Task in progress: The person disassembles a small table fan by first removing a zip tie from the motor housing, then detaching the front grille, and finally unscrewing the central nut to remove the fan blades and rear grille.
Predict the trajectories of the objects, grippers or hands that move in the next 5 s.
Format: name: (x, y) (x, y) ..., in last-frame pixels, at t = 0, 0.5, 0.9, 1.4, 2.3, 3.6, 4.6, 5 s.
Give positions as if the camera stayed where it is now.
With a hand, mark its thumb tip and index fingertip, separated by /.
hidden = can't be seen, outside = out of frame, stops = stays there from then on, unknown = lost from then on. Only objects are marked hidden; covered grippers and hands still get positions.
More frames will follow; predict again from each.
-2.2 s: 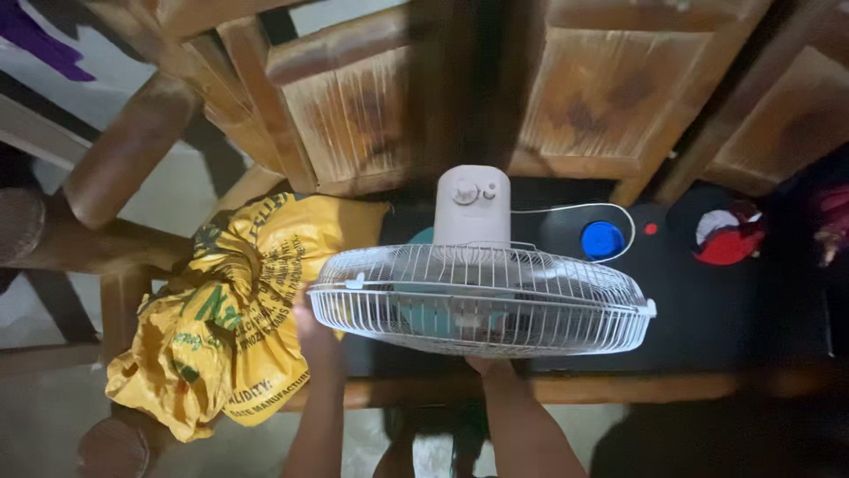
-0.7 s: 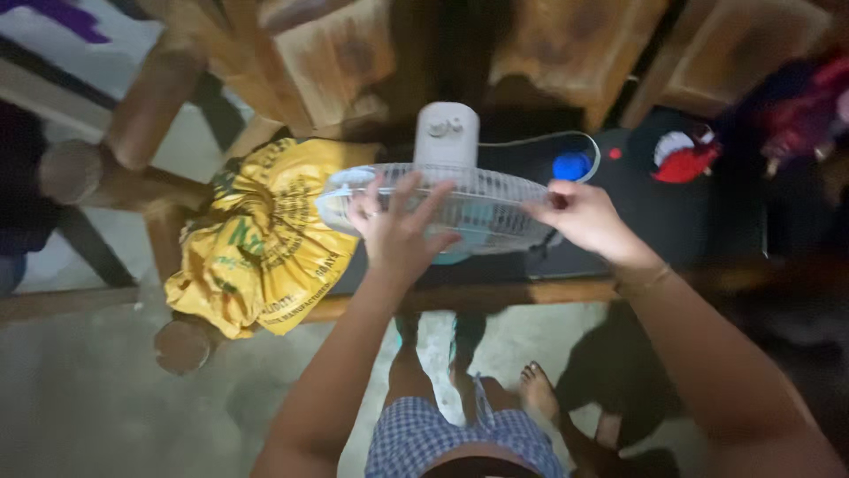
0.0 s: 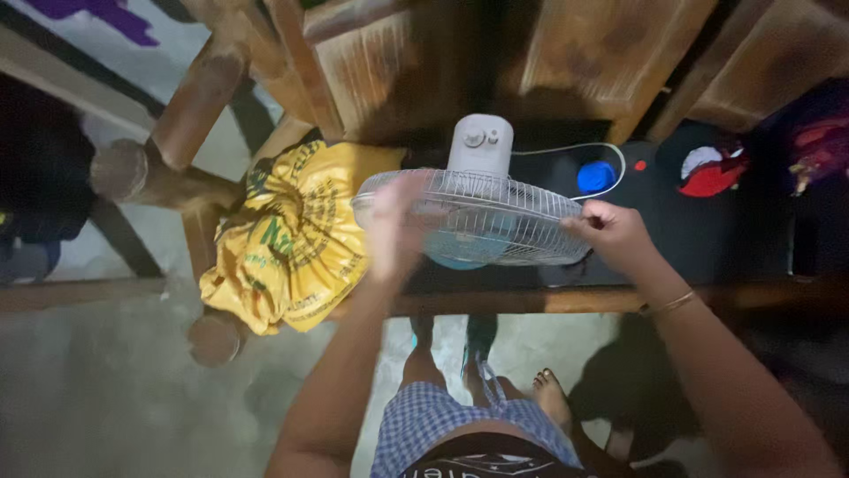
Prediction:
white wire front fan grille: (471, 232) (481, 240) (479, 247) (480, 243) (470, 232) (478, 245) (569, 311) (601, 266)
left hand: (441, 219)/(427, 182) (396, 203)/(391, 205) (396, 214)/(382, 223) (404, 217)/(394, 229) (404, 247)/(399, 234) (362, 228)/(347, 207) (421, 358)/(419, 350) (405, 405)/(394, 399)
right hand: (564, 223)/(590, 235) (486, 232)/(496, 211) (444, 230)/(457, 235) (444, 235)/(453, 236) (454, 235)/(466, 231) (631, 226)/(602, 238) (613, 363)/(615, 361) (609, 316)/(605, 320)

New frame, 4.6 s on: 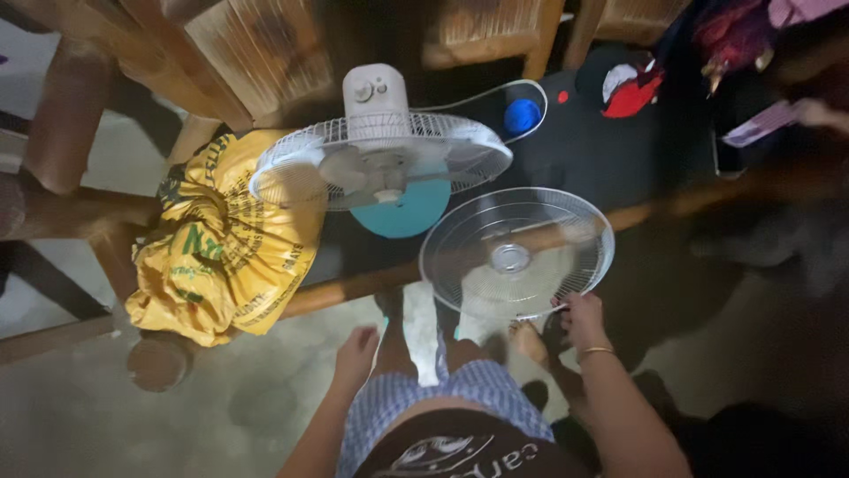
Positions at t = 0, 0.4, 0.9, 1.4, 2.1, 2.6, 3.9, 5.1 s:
white wire front fan grille: (515, 255) (538, 203) (510, 192) (501, 191) stops
translucent fan blades: (385, 170) (385, 170) (385, 170) (385, 170) (369, 178) (386, 164) (386, 179) (388, 176)
small white blade cap nut: (386, 195) (386, 195) (386, 195) (386, 195) hidden hidden (401, 200) (407, 205)
left hand: (376, 334)/(373, 327) (367, 386)/(357, 382) (394, 299)/(390, 287) (347, 158)/(321, 84) (382, 205)/(366, 176) (392, 184)/(391, 161) (388, 180)/(387, 171) (391, 184)/(393, 159)
right hand: (566, 298)/(568, 295) (556, 253)/(553, 258) (520, 228)/(521, 229) (427, 212)/(428, 204) (359, 195)/(375, 182) (389, 185)/(384, 176) (389, 208)/(404, 201) (406, 208)/(415, 210)

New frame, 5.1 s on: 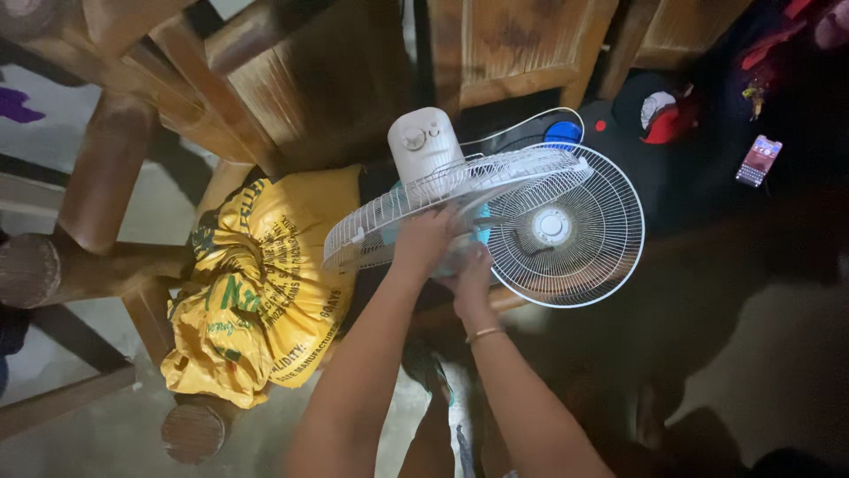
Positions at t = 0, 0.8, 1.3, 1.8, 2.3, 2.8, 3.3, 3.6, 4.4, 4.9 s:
translucent fan blades: (448, 216) (446, 219) (451, 219) (452, 219) (455, 222) (454, 222) (452, 222) (450, 221) (466, 217) (474, 244)
left hand: (454, 225)/(455, 200) (448, 227)/(448, 208) (449, 225)/(446, 215) (449, 227)/(445, 220) (448, 227)/(448, 215) (450, 225)/(449, 211) (448, 231)/(449, 209) (448, 229)/(450, 208) (462, 244)/(444, 205) (457, 253)/(453, 229)
right hand: (464, 247)/(470, 247) (453, 249)/(484, 233) (464, 238)/(479, 230) (459, 252)/(457, 254) (454, 243)/(459, 238) (473, 250)/(441, 259) (461, 239)/(438, 247) (470, 238)/(456, 231) (459, 242)/(474, 197) (474, 244)/(474, 223)

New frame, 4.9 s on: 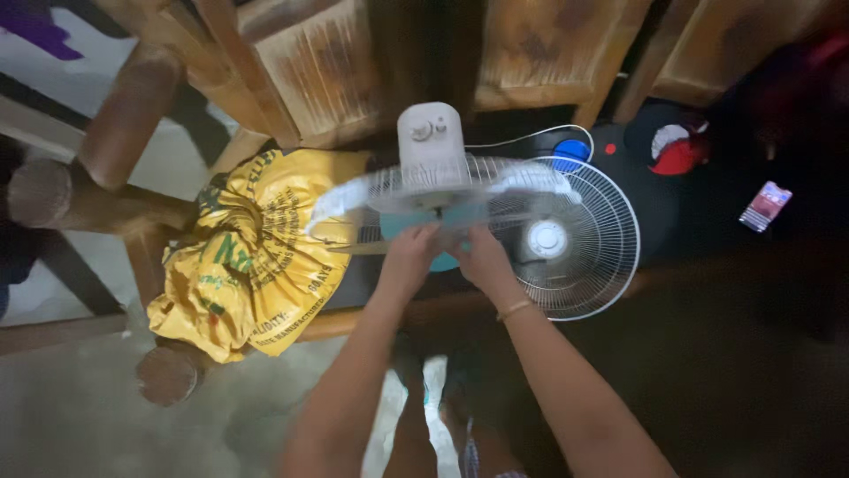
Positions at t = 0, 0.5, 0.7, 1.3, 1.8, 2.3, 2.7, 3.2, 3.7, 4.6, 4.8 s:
translucent fan blades: (448, 239) (496, 295) (542, 304) (541, 245) (531, 244) stops
white wire rear fan grille: (436, 190) (436, 190) (435, 175) (429, 183) (423, 189) (423, 185) (429, 185) (423, 183) stops
white plastic grille lock ring: (436, 202) (436, 202) (436, 202) (436, 202) (412, 212) (399, 211) (399, 209) (397, 201) hidden hidden hidden
left hand: (437, 251)/(437, 227) (390, 191)/(380, 168) (408, 163)/(392, 121) (398, 185)/(387, 154) (397, 193)/(385, 161) (400, 191)/(385, 158) (399, 194)/(386, 160) (401, 198)/(384, 162) (396, 197)/(381, 163) (402, 202)/(381, 168) (409, 201)/(387, 167)
right hand: (455, 245)/(459, 225) (503, 301)/(513, 284) (535, 307)/(536, 309) (542, 269)/(556, 267) (435, 192)/(426, 195) (434, 196)/(424, 195) (432, 195)/(429, 195) (422, 193)/(437, 199) (428, 196)/(432, 202) (410, 205)/(418, 211) (405, 206)/(413, 212)

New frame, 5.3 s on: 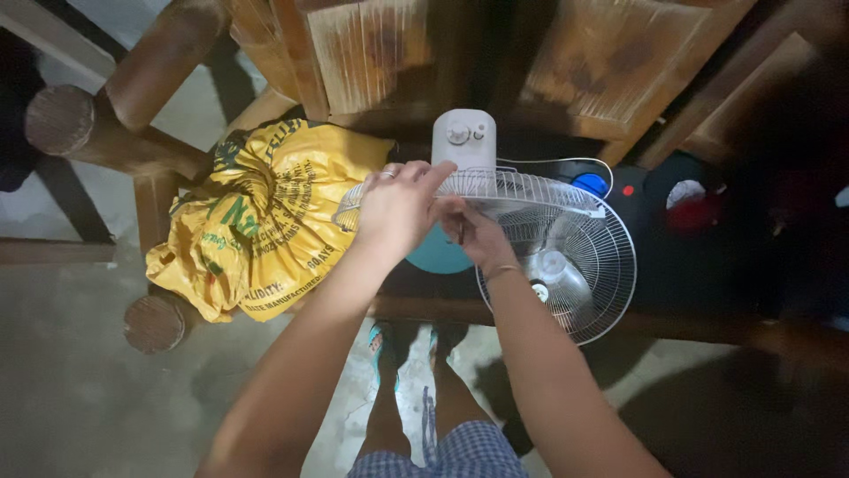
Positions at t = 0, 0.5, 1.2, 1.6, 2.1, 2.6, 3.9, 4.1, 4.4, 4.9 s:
white plastic grille lock ring: (459, 210) (464, 204) (465, 203) (468, 205) (471, 204) (474, 204) (474, 207) (474, 207) (478, 211) (470, 211)
right hand: (460, 203)/(453, 199) (458, 200)/(460, 201) (444, 200)/(473, 192) (481, 204)/(463, 202) (474, 206)/(469, 203) (476, 229)/(488, 224) (465, 215)/(486, 213) (486, 208)/(481, 209) (473, 207)/(478, 206) (476, 211)/(463, 216)

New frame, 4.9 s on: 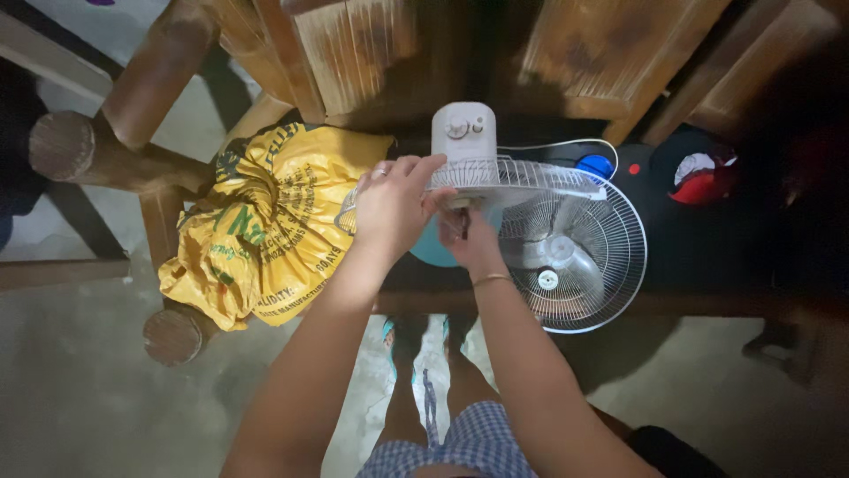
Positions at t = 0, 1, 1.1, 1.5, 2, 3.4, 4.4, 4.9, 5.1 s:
white wire rear fan grille: (468, 185) (472, 183) (473, 182) (475, 184) (474, 186) (478, 190) (481, 303) (542, 254) (567, 288)
white plastic grille lock ring: (462, 203) (471, 201) (470, 199) (465, 200) (464, 202) (440, 393) stops
left hand: (453, 191)/(439, 157) (453, 196)/(440, 160) (453, 196)/(440, 159) (454, 196)/(440, 160) (454, 197)/(440, 162) (416, 184)/(422, 169) (377, 313)/(376, 289) (423, 326)/(423, 301) (457, 351)/(455, 327)
right hand: (472, 200)/(460, 206) (460, 208)/(475, 208) (468, 209)/(481, 208) (475, 196)/(470, 193) (488, 202)/(460, 203) (485, 256)/(481, 249) (523, 373)/(529, 362) (562, 366)/(557, 345) (590, 403)/(582, 386)

